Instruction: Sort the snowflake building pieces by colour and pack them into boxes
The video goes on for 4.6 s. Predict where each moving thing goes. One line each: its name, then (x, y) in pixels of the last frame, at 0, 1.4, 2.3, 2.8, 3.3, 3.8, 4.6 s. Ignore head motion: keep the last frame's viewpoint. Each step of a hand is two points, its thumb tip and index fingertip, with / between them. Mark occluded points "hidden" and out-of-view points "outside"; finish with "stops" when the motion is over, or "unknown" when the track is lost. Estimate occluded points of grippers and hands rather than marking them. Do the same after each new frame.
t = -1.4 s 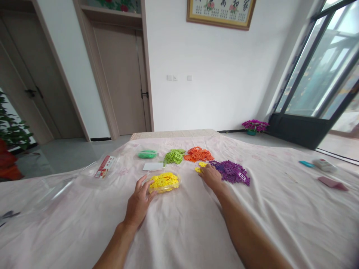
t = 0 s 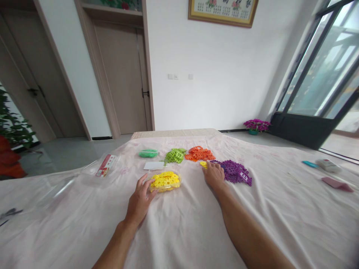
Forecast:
yellow snowflake piece: (204, 164) (172, 172) hidden hidden hidden hidden hidden
pair of yellow snowflake pieces: hidden (203, 170) (200, 168) (201, 167) (203, 170) (196, 163) hidden
left hand: (155, 189)/(154, 181) (155, 189)/(155, 182) (155, 189)/(155, 182) (155, 189)/(155, 182) (155, 189)/(155, 183) (155, 189)/(155, 183) (143, 179)/(141, 170)
right hand: (204, 168)/(207, 162) (179, 170)/(175, 168) (201, 170)/(202, 169) (204, 166)/(203, 170) (201, 172)/(204, 173) (200, 163)/(198, 161) (188, 174)/(186, 175)

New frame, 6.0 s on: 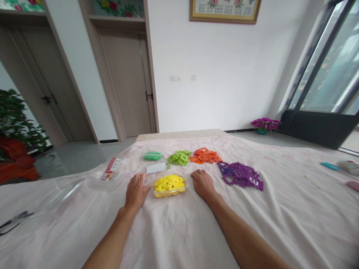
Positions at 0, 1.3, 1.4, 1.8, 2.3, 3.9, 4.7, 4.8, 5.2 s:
clear lid with red and white label: (156, 168) hidden hidden (155, 172) (153, 169) (170, 179) stops
right hand: (193, 176)/(192, 178) (194, 176)/(192, 178) (194, 176)/(192, 178) (193, 177)/(192, 178) (194, 176)/(192, 178) (185, 175)/(183, 171) (183, 169)/(182, 173) stops

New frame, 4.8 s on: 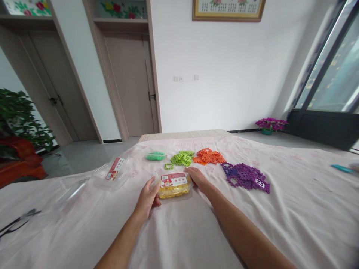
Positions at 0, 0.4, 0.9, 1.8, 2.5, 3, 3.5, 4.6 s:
clear box of yellow pieces: (174, 190) (174, 189) (174, 190) (159, 184) (151, 179) (149, 180) (149, 180) (147, 178)
clear lid with red and white label: (174, 180) (174, 180) (173, 181) (157, 177) (151, 173) (149, 174) stops
clear plastic box: (113, 175) (113, 175) (113, 175) (113, 175) (113, 175) (112, 174) (117, 162) (188, 185)
clear lid with red and white label: (114, 169) (114, 169) (114, 169) (114, 169) (114, 169) (114, 166) (120, 154) (187, 175)
left hand: (160, 182)/(154, 178) (161, 183)/(156, 179) (159, 182)/(156, 179) (158, 182)/(156, 173) (157, 186)/(162, 178) (125, 183)/(123, 171) (122, 172)/(125, 166) (165, 183)/(171, 173)
right hand: (186, 170)/(185, 174) (185, 171)/(186, 175) (186, 170)/(186, 176) (172, 189)/(169, 180) (175, 187)/(171, 185) (178, 185)/(173, 185) (178, 185)/(174, 184) (198, 174)/(194, 172)

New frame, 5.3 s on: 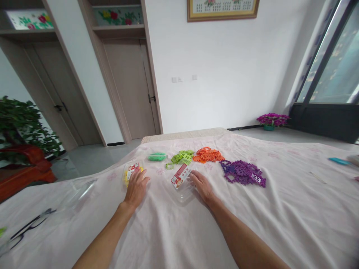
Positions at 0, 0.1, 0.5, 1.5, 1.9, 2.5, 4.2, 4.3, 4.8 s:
clear plastic box: (183, 185) (181, 186) (179, 195) (161, 192) (156, 192) (154, 194) (156, 193) stops
clear lid with red and white label: (181, 176) (180, 177) (186, 167) (192, 153) (187, 144) (183, 153) (192, 163) (190, 169) (201, 164)
pile of lime green pieces: (183, 157) (183, 157) (183, 157) (183, 157) (183, 157) (181, 159) (182, 192) stops
left hand: (147, 181)/(152, 180) (154, 181)/(158, 174) (162, 184)/(160, 175) (143, 188)/(141, 182) (137, 188)/(136, 184) (134, 189)/(132, 187) (137, 188)/(137, 186) (137, 188)/(137, 186) (136, 192)/(136, 189)
right hand: (191, 174)/(186, 174) (190, 175)/(185, 176) (199, 170)/(194, 174) (202, 157)/(199, 157) (197, 147)/(192, 144) (193, 153)/(189, 154) (203, 166)/(201, 168) (202, 170)/(200, 172) (209, 165)/(210, 161)

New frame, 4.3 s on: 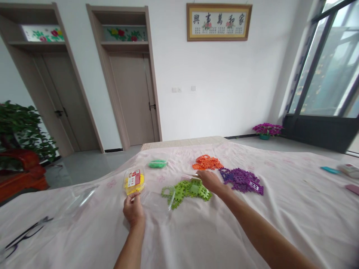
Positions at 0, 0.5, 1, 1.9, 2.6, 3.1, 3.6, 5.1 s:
clear plastic box: (156, 200) (158, 200) (162, 201) (165, 200) hidden hidden (163, 203) (165, 203)
clear lid with red and white label: (191, 176) (201, 171) stops
lime green gear piece: hidden hidden hidden (197, 184) (189, 179) (175, 191) (158, 206) (158, 206)
left hand: (137, 196)/(137, 194) (137, 200)/(137, 197) (141, 192)/(141, 190) (149, 198)/(148, 188) unknown
right hand: (202, 177)/(200, 179) (208, 172)/(209, 169) (200, 180)/(197, 179) (199, 183)/(197, 177) (195, 176)/(194, 173) (189, 182)/(184, 180) (187, 187)/(187, 190) (186, 186)/(186, 189)

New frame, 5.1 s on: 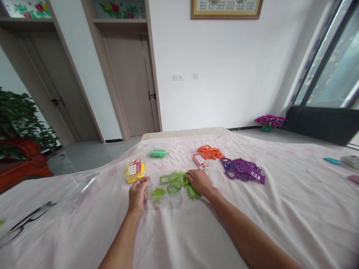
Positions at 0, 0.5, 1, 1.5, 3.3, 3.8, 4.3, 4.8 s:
clear plastic box: (166, 191) (168, 191) (159, 190) (151, 188) hidden (153, 189) (161, 186) (161, 185)
pile of lime green pieces: (185, 184) (185, 184) (185, 184) (185, 184) (185, 184) (189, 183) (198, 178) (197, 178)
lime green lattice piece: (186, 179) (185, 164) (148, 187) (148, 187) hidden hidden hidden hidden
lime green square frame piece: (164, 179) (164, 179) (164, 179) (166, 175) (154, 180) hidden hidden hidden
right hand: (187, 174)/(187, 177) (191, 162)/(187, 162) (186, 170)/(182, 166) (171, 177)/(172, 167) (156, 178)/(158, 164) (173, 194)/(171, 184) (184, 172)/(183, 173) (184, 170)/(183, 165)

